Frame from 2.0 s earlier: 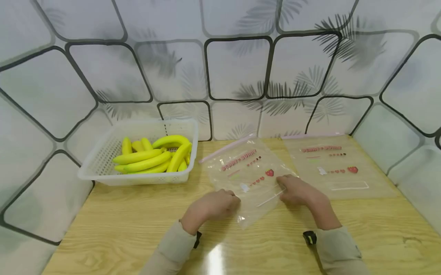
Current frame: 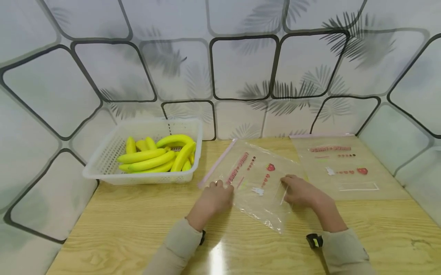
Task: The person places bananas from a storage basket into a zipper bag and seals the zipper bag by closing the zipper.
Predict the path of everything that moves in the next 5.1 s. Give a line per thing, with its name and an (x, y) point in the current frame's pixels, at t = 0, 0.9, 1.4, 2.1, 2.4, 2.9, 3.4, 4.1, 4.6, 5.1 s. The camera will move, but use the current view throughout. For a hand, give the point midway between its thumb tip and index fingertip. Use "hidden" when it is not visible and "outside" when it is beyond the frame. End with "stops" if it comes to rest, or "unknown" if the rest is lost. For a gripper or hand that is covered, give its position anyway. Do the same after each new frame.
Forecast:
clear zipper bag with pink zipper: (252, 180) (255, 179) (254, 175) (255, 173) (255, 171) (257, 169) (260, 170) stops
left hand: (230, 196) (228, 192) (231, 197) (231, 193) (235, 194) (229, 190) (211, 184) (210, 186) (215, 177) (217, 176)
right hand: (283, 189) (278, 202) (283, 189) (283, 199) (284, 191) (281, 190) (231, 172) (221, 171) (226, 173) (226, 172)

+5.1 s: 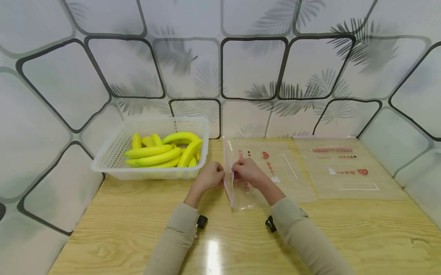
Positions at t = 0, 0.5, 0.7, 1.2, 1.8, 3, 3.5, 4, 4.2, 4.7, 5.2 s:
clear zipper bag with pink zipper: (267, 170) (268, 169) (268, 169) (263, 168) (273, 171) stops
yellow banana: (189, 152) (189, 152) (189, 152) (189, 152) (189, 152) (189, 152) (189, 152) (189, 152) (189, 152) (195, 147) (186, 136)
left hand: (223, 174) (225, 170) (227, 168) (225, 169) (232, 168) (232, 163) (192, 149) (165, 149) (183, 149) (190, 154) (186, 133)
right hand: (231, 170) (241, 164) (246, 159) (263, 152) (265, 154) (259, 155) (261, 153) (257, 154) stops

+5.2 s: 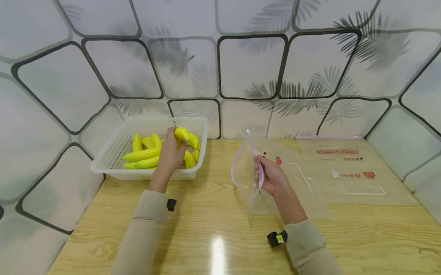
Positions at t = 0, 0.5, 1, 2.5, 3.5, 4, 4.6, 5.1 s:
yellow banana: (181, 137) (217, 157) (224, 170) (233, 169) (242, 174) (245, 179) stops
left hand: (183, 134) (220, 161) (227, 168) (231, 169) (234, 171) (235, 172) (235, 169) (238, 162)

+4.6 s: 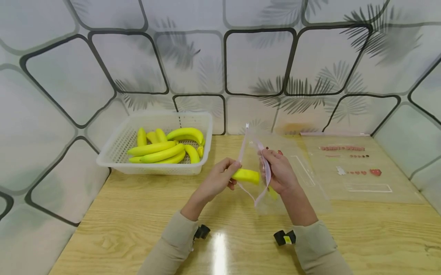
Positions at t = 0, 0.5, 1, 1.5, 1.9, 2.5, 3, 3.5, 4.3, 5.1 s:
clear zipper bag with pink zipper: (278, 170) (276, 169) (273, 162) (277, 156) (283, 154) (268, 169) (272, 174) (274, 174) (275, 174) (276, 177)
yellow banana: (253, 176) (254, 176) (264, 171) (287, 185) (314, 187) (313, 192) (313, 195) stops
left hand: (240, 166) (243, 159) (241, 147) (233, 129) (237, 137) (232, 162) (229, 167) (230, 163) (205, 144) (197, 151)
right hand: (261, 151) (262, 147) (277, 134) (296, 119) (300, 113) (271, 141) (265, 147) (262, 149) stops

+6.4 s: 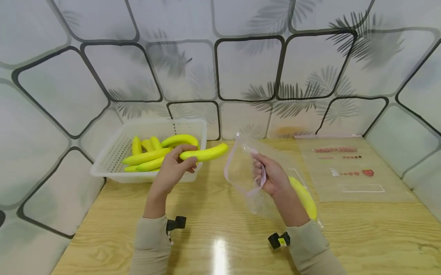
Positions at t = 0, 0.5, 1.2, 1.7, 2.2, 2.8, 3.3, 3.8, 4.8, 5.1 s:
clear zipper bag with pink zipper: (269, 180) (270, 178) (269, 178) (268, 178) (268, 177) (268, 177) (268, 177) (265, 175) (267, 168) (262, 172)
yellow banana: (205, 154) (214, 170) (217, 171) (222, 173) (228, 175) (234, 181) (244, 181) (273, 196) (287, 199) (284, 202)
left hand: (198, 153) (204, 166) (207, 165) (212, 167) (217, 169) (222, 169) (226, 170) (229, 167) (234, 158) (227, 163)
right hand: (255, 154) (256, 154) (256, 153) (256, 152) (257, 152) (258, 152) (259, 151) (259, 149) (277, 140) (272, 143)

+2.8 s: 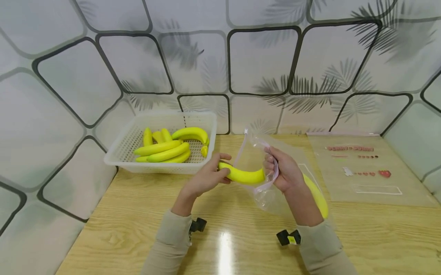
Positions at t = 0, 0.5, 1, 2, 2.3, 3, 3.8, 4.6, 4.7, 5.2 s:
clear zipper bag with pink zipper: (278, 174) (278, 174) (276, 172) (278, 165) (272, 169) (270, 171) (271, 173) (277, 174) stops
yellow banana: (318, 196) (318, 198) (315, 192) hidden hidden hidden (310, 188) (314, 187) stops
yellow banana: (243, 176) (253, 177) (282, 194) (298, 198) (294, 200) (289, 200) (284, 202) (286, 203) (287, 203) (302, 183)
left hand: (231, 164) (235, 166) (238, 162) (244, 153) (236, 158) (233, 163) (230, 165) (200, 149) (192, 146) (204, 150)
right hand: (268, 148) (269, 147) (270, 146) (290, 137) (284, 139) (277, 144) (270, 150) (268, 153) stops

